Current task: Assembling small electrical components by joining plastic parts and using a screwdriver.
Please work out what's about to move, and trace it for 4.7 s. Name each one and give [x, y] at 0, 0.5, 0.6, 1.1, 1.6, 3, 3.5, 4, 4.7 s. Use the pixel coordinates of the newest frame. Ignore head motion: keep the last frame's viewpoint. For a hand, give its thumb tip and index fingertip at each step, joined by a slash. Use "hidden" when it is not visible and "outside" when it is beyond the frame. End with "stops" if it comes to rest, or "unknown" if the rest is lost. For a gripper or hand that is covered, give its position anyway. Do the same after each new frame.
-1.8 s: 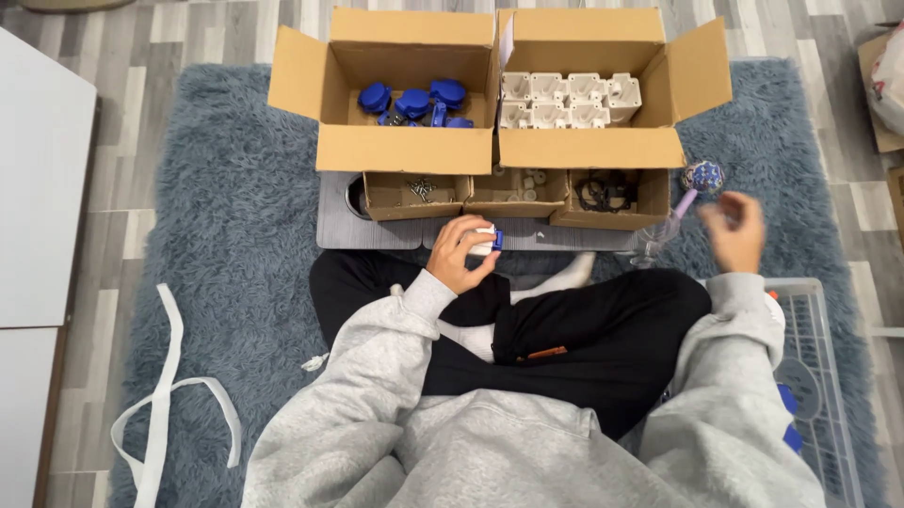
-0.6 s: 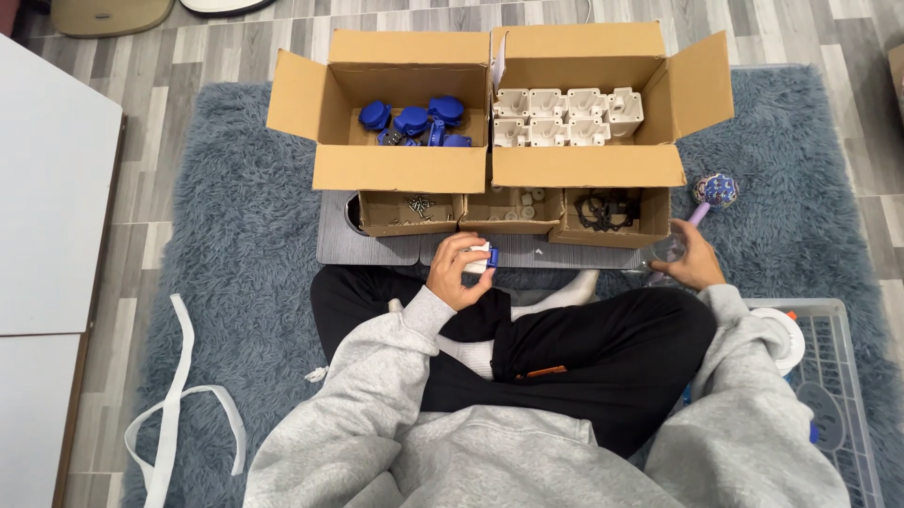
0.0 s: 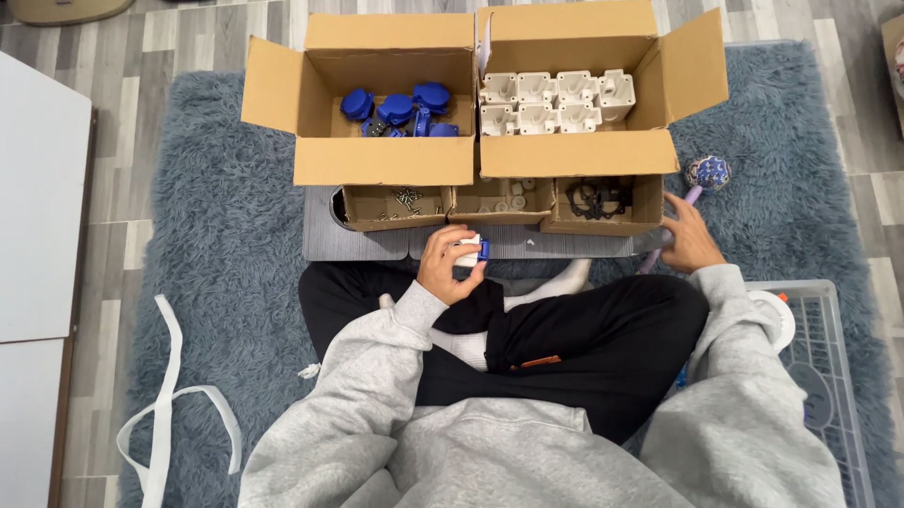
clear glass mug: [655, 238] [664, 229] [663, 230] [700, 212] [876, 258] hidden hidden hidden outside
right hand: [663, 250]/[651, 217] [642, 235]/[678, 203] [640, 233]/[675, 196] [680, 222]/[730, 189] [862, 268]/outside unknown

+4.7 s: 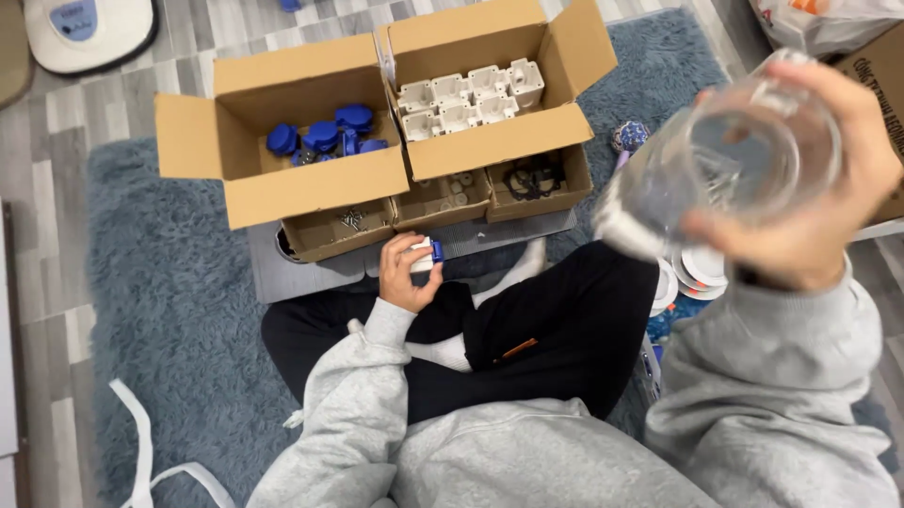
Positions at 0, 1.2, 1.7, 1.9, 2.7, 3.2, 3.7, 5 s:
clear glass mug: [720, 167] [604, 173] stops
orange-handled screwdriver: [513, 351] [513, 351] [513, 351] [513, 351] [497, 349] [526, 259] [523, 253] [513, 254]
left hand: [437, 263]/[427, 248] [437, 263]/[430, 248] [436, 263]/[428, 249] [435, 264]/[426, 249] [433, 265]/[422, 243] [428, 263]/[417, 235] [427, 263]/[416, 234] [420, 265]/[412, 231]
right hand: [681, 206]/[780, 63] [586, 197]/[603, 152] [561, 278]/[575, 271] [517, 339]/[524, 332] [500, 351]/[499, 343] [575, 245]/[564, 241] [570, 241]/[560, 238] [539, 252]/[537, 239]

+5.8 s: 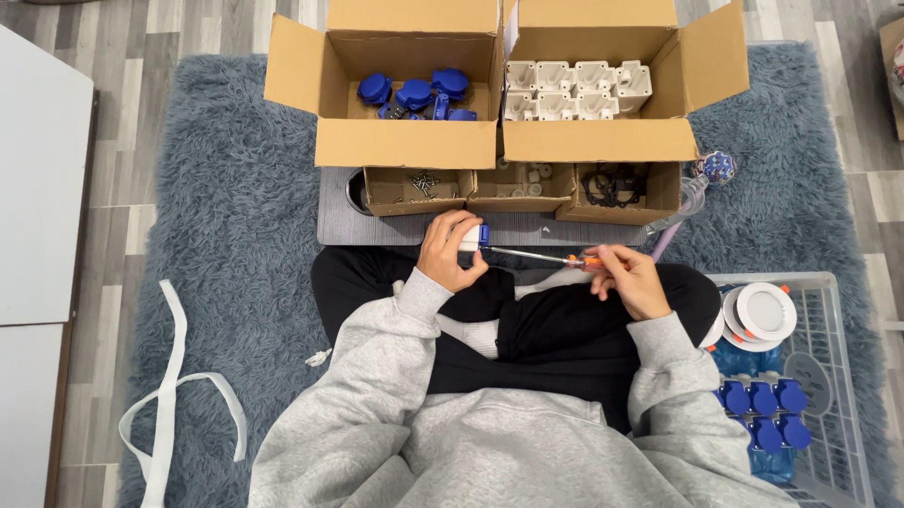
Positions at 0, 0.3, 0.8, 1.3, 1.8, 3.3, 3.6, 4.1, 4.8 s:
left hand: [477, 252]/[481, 220] [478, 252]/[480, 220] [482, 252]/[480, 221] [487, 252]/[479, 222] [487, 243]/[494, 237] [479, 258]/[484, 235] stops
right hand: [605, 248]/[590, 249] [600, 257]/[596, 247] [602, 251]/[593, 249] [609, 258]/[601, 250] [616, 258]/[607, 251] [622, 254]/[613, 248] [615, 254]/[608, 248] [612, 254]/[604, 250] [593, 266]/[591, 250]

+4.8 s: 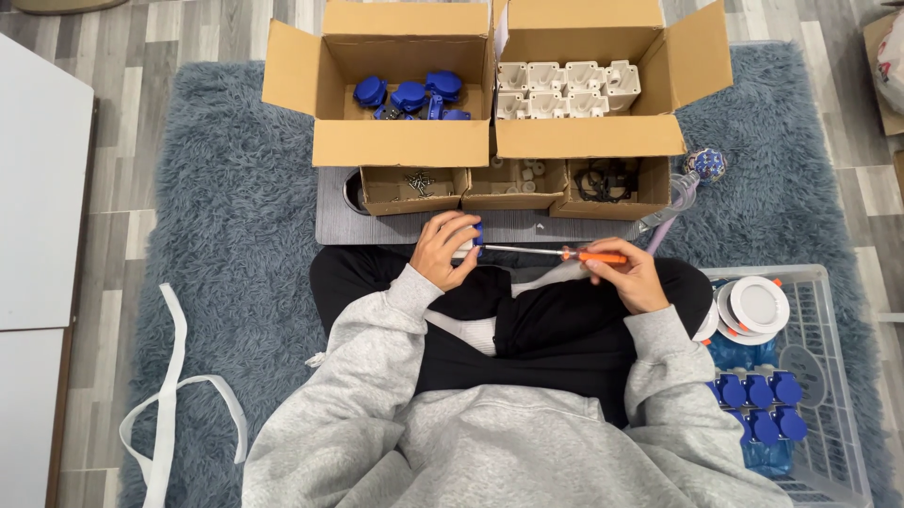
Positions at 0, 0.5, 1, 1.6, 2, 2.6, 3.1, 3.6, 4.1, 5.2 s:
right hand: [590, 260]/[588, 245] [593, 257]/[591, 242] [591, 251]/[587, 241] [592, 254]/[588, 245] [595, 245]/[583, 242] [598, 241]/[586, 237] [599, 240]/[588, 240] [595, 267]/[593, 248] [592, 262]/[588, 242] [604, 262]/[599, 250]

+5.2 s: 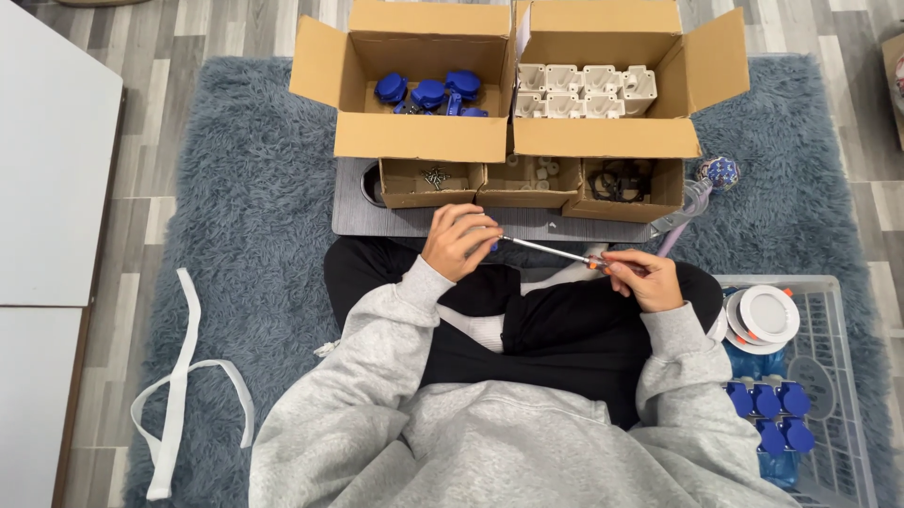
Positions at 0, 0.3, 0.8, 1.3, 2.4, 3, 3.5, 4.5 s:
left hand: [495, 235]/[499, 232] [461, 199]/[461, 199] [490, 236]/[482, 211] [497, 242]/[494, 211] [493, 245]/[495, 235] stops
right hand: [612, 263]/[607, 251] [623, 266]/[618, 252] [624, 270]/[618, 249] [631, 255]/[623, 246] [627, 254]/[616, 249] [609, 264]/[609, 252] [608, 259]/[603, 251] [605, 255]/[595, 252]

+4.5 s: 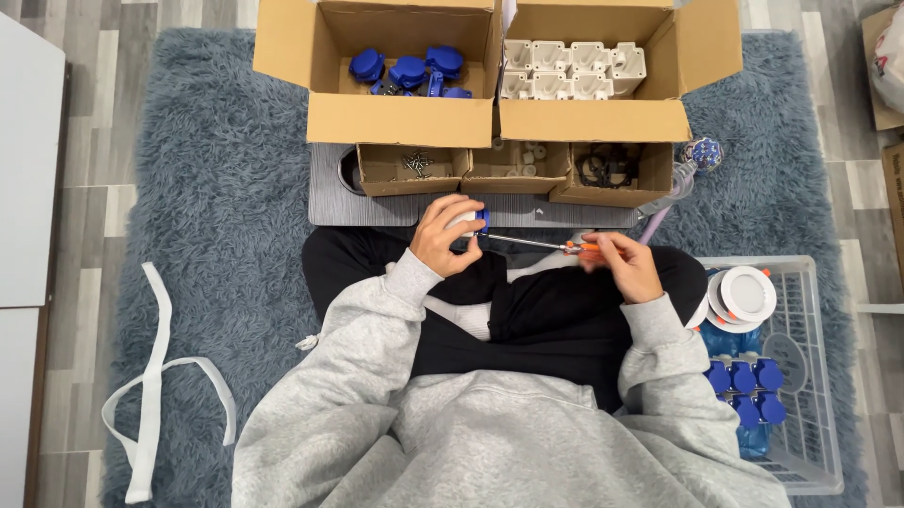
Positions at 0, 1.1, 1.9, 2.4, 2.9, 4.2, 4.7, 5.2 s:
orange-handled screwdriver: [568, 247] [580, 246] [583, 247] [644, 246] [700, 242] [630, 261] [497, 334] [484, 359]
white plastic socket housing: [465, 222] [466, 223] [460, 253] hidden hidden hidden hidden hidden
blue socket cover: [482, 220] [481, 221] [482, 253] hidden hidden [490, 253] [425, 247] [444, 265]
left hand: [476, 234]/[484, 224] [485, 232]/[485, 223] [432, 170]/[431, 172] [494, 268]/[495, 260] [543, 237]/[529, 223] [504, 269]/[500, 240] [447, 261]/[426, 232] [465, 280]/[446, 255]
right hand: [595, 241]/[584, 237] [613, 247]/[605, 240] [616, 247]/[608, 238] [671, 246]/[658, 239] [713, 261]/[703, 235] [663, 255]/[652, 245] [518, 335]/[522, 321] [494, 289]/[490, 271]

